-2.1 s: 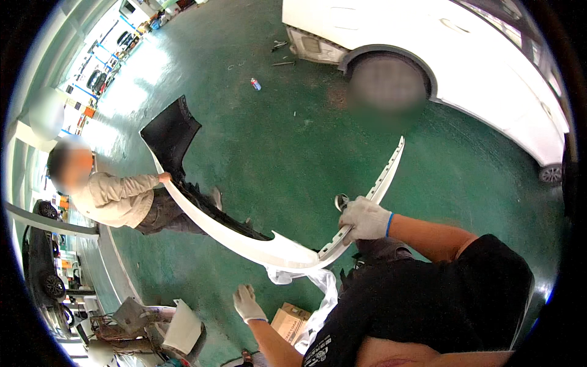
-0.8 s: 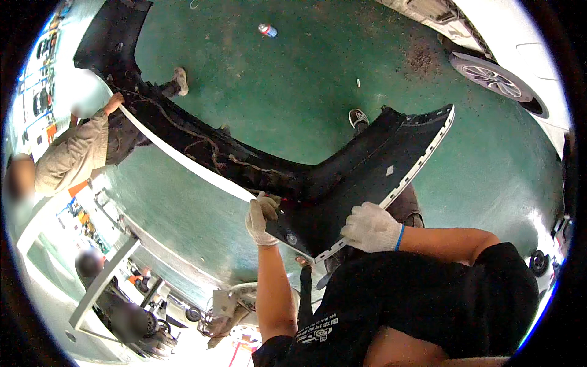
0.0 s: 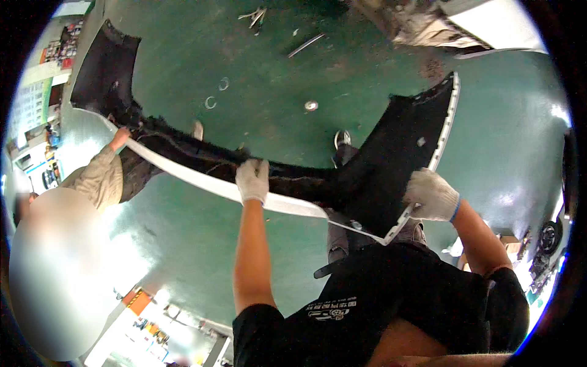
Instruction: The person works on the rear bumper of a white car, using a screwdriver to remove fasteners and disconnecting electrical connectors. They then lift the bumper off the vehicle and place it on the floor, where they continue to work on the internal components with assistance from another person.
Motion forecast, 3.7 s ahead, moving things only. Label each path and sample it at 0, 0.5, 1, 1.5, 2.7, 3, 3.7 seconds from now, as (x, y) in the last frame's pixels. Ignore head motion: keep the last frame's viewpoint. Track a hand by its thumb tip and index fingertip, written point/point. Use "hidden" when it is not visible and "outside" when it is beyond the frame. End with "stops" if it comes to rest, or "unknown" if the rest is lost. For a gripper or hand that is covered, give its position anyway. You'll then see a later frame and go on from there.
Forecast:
white rear bumper: (234, 176) (253, 152) (220, 86) (240, 35) (253, 24) (248, 46) (247, 53)
bumper wiring harness with black connector: (229, 165) (249, 122) (244, 82) (274, 34) (282, 21) (268, 33) (276, 36)
left hand: (263, 164)/(257, 167) (248, 157)/(256, 148) (240, 123)/(244, 127) (275, 65)/(277, 63) (284, 65)/(287, 64) (281, 65)/(284, 63) (289, 58)/(285, 54)
right hand: (410, 213)/(409, 204) (412, 234)/(415, 227) (397, 222)/(401, 215) (393, 206)/(398, 197) (311, 101)/(318, 110) (319, 79)/(323, 92) (314, 48)/(303, 60)

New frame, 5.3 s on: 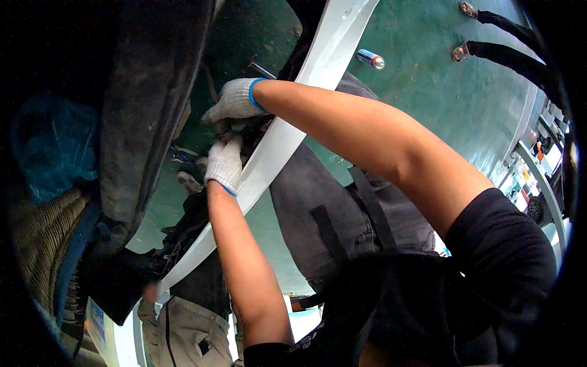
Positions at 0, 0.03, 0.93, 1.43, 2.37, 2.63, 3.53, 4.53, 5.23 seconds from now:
bumper wiring harness with black connector: (226, 137) (226, 136) (234, 132) (233, 132) (230, 134) (230, 135) (235, 131) (237, 124) (247, 119)
dusty car cable with plug: (216, 99) (215, 98) (221, 93) (224, 96) (223, 85) (222, 86) (222, 99) (215, 109) (222, 223)
left hand: (238, 135)/(239, 136) (237, 135)/(237, 136) (238, 132)/(239, 131) (242, 131)/(235, 130) (235, 137)/(231, 132) (236, 139)/(232, 133) (240, 127)/(240, 127) (264, 133)/(248, 121) (266, 132)/(236, 116)
right hand: (205, 123)/(228, 125) (203, 123)/(227, 125) (231, 121)/(237, 116) (233, 117)/(239, 117) (229, 110)/(235, 113) (226, 110)/(233, 112) (228, 118)/(242, 117) (243, 137)/(252, 107) (304, 99)/(326, 75)

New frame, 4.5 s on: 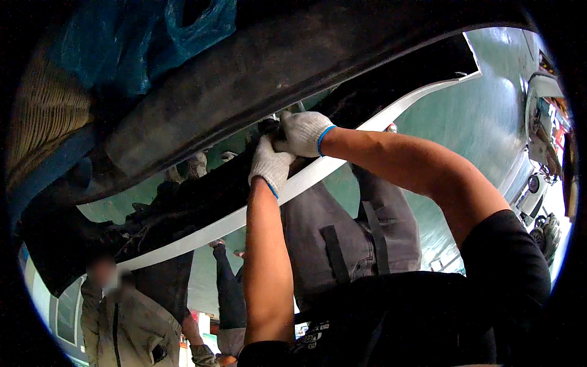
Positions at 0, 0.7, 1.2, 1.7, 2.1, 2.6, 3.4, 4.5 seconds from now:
white rear bumper: (266, 188) (271, 184) (282, 175) (305, 169) (340, 174) (286, 187) (251, 230) (281, 151)
bumper wiring harness with black connector: (271, 131) (283, 140) stops
dusty car cable with plug: (292, 112) (276, 226) stops
left hand: (296, 150)/(279, 132) (301, 150)/(270, 123) (306, 154)/(264, 134) (315, 165)/(295, 162) (307, 169)/(289, 165) (282, 181)/(267, 172) (364, 245)/(365, 241) (273, 152)/(270, 130)
right hand: (276, 146)/(291, 122) (350, 138)/(369, 125) (363, 132)/(359, 129) (345, 147)/(339, 138) (458, 107)/(462, 76) (430, 116)/(440, 107) (419, 127)/(429, 105) (458, 75)/(469, 78)

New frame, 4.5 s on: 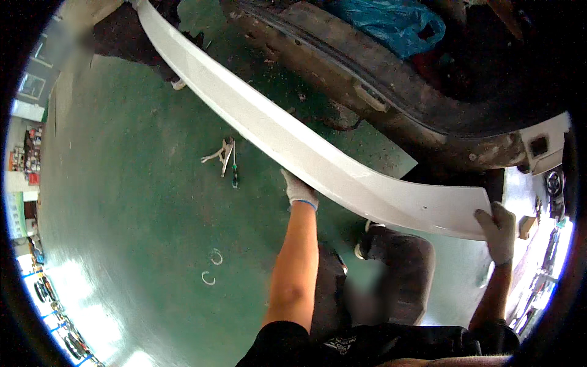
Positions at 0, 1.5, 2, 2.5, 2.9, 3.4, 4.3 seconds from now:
white rear bumper: (307, 161) hidden hidden (338, 155) (355, 152) (345, 126) (353, 143)

